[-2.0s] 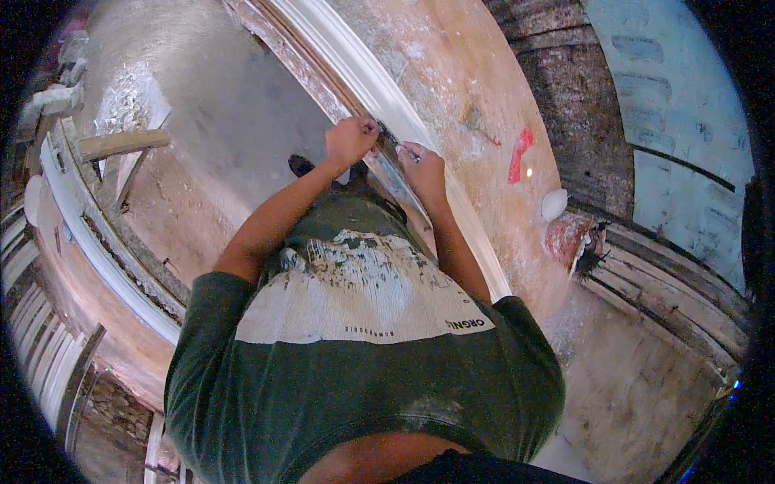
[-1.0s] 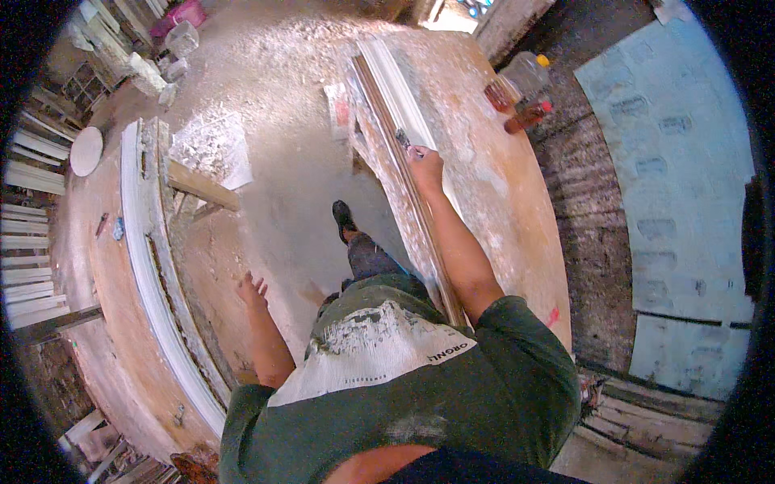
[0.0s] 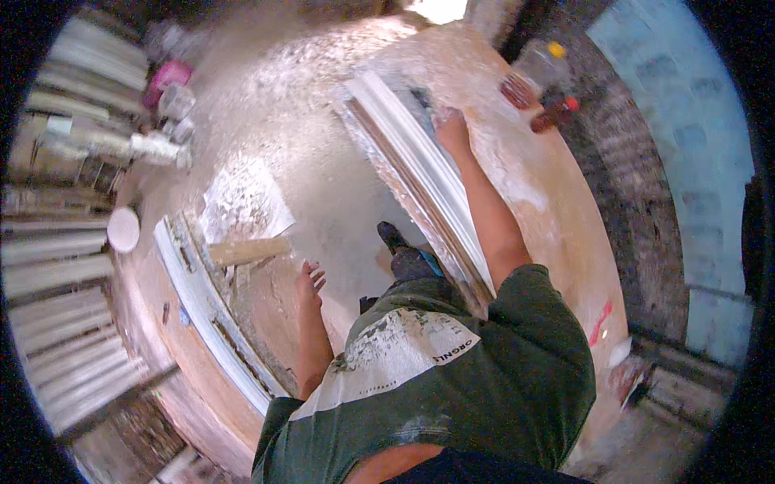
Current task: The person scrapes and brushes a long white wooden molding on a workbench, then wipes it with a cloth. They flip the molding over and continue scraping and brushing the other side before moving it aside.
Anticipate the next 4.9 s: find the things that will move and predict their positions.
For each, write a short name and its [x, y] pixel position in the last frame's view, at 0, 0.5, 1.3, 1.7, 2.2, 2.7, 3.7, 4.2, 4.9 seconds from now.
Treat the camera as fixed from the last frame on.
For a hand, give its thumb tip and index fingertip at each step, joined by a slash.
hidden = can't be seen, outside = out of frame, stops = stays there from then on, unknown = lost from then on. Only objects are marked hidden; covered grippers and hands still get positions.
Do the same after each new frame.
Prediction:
long white molding: [446, 194] [446, 194] [513, 322] [515, 319] [479, 310] [434, 254] [305, 29] [207, 1] [123, 79]
left hand: [308, 262]/[311, 262] [429, 250]/[430, 241] [479, 266]/[474, 258] [494, 278]/[483, 265] [478, 287]/[464, 276] [416, 274]/[385, 256] [264, 91]/[288, 84] [169, 55]/[189, 45] [108, 98]/[116, 91]
right hand: [437, 117]/[443, 108] [539, 319]/[548, 314] [529, 378]/[543, 372] [537, 385]/[543, 375] [529, 388]/[537, 377] [498, 378]/[507, 369] [345, 186]/[355, 184] [241, 95]/[248, 92] [155, 98]/[156, 96]

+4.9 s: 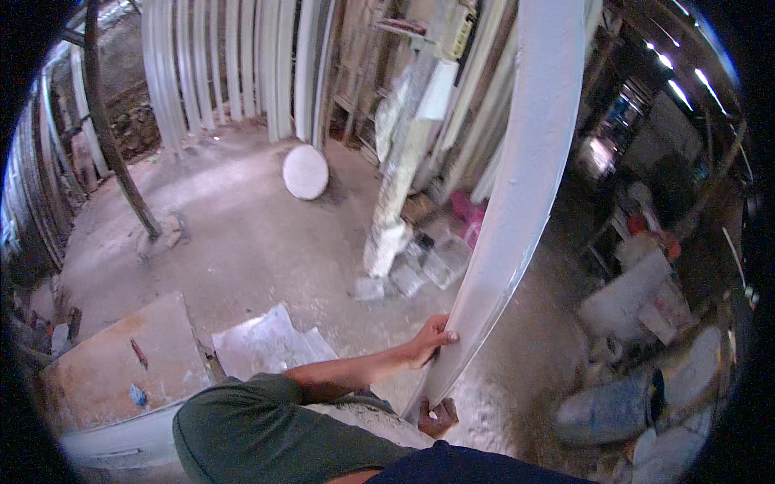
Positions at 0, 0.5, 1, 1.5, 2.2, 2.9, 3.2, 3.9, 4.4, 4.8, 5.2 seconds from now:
long white molding: [494, 266] [387, 170] [308, 111] [270, 78] [265, 52] [292, 29] [291, 27] [279, 21] [281, 18] [284, 17] [286, 23]
left hand: [454, 336]/[465, 328] [379, 218]/[391, 216] [301, 141]/[313, 147] [260, 93]/[272, 100] [252, 69]/[259, 73] [269, 48]/[274, 50] [267, 45]/[270, 46] [259, 47]/[260, 47] [263, 40]/[266, 37] stops
right hand: [424, 399]/[429, 399] [397, 299]/[401, 298] [328, 216]/[335, 214] [283, 157]/[289, 155] [257, 107]/[261, 108] [267, 82]/[271, 81] [274, 80]/[276, 83] [268, 63]/[265, 69] [275, 53]/[271, 58] stops

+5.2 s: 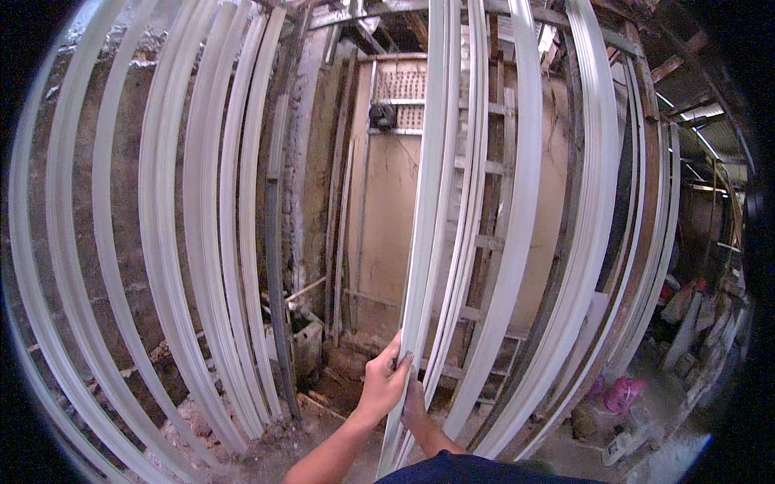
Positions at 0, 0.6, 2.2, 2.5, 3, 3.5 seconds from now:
long white molding: [424, 248] [422, 313] hidden hidden hidden hidden
left hand: [408, 358]/[403, 332] [411, 401]/[402, 372] outside outside unknown
right hand: [413, 371]/[391, 371] [410, 396]/[399, 390] unknown

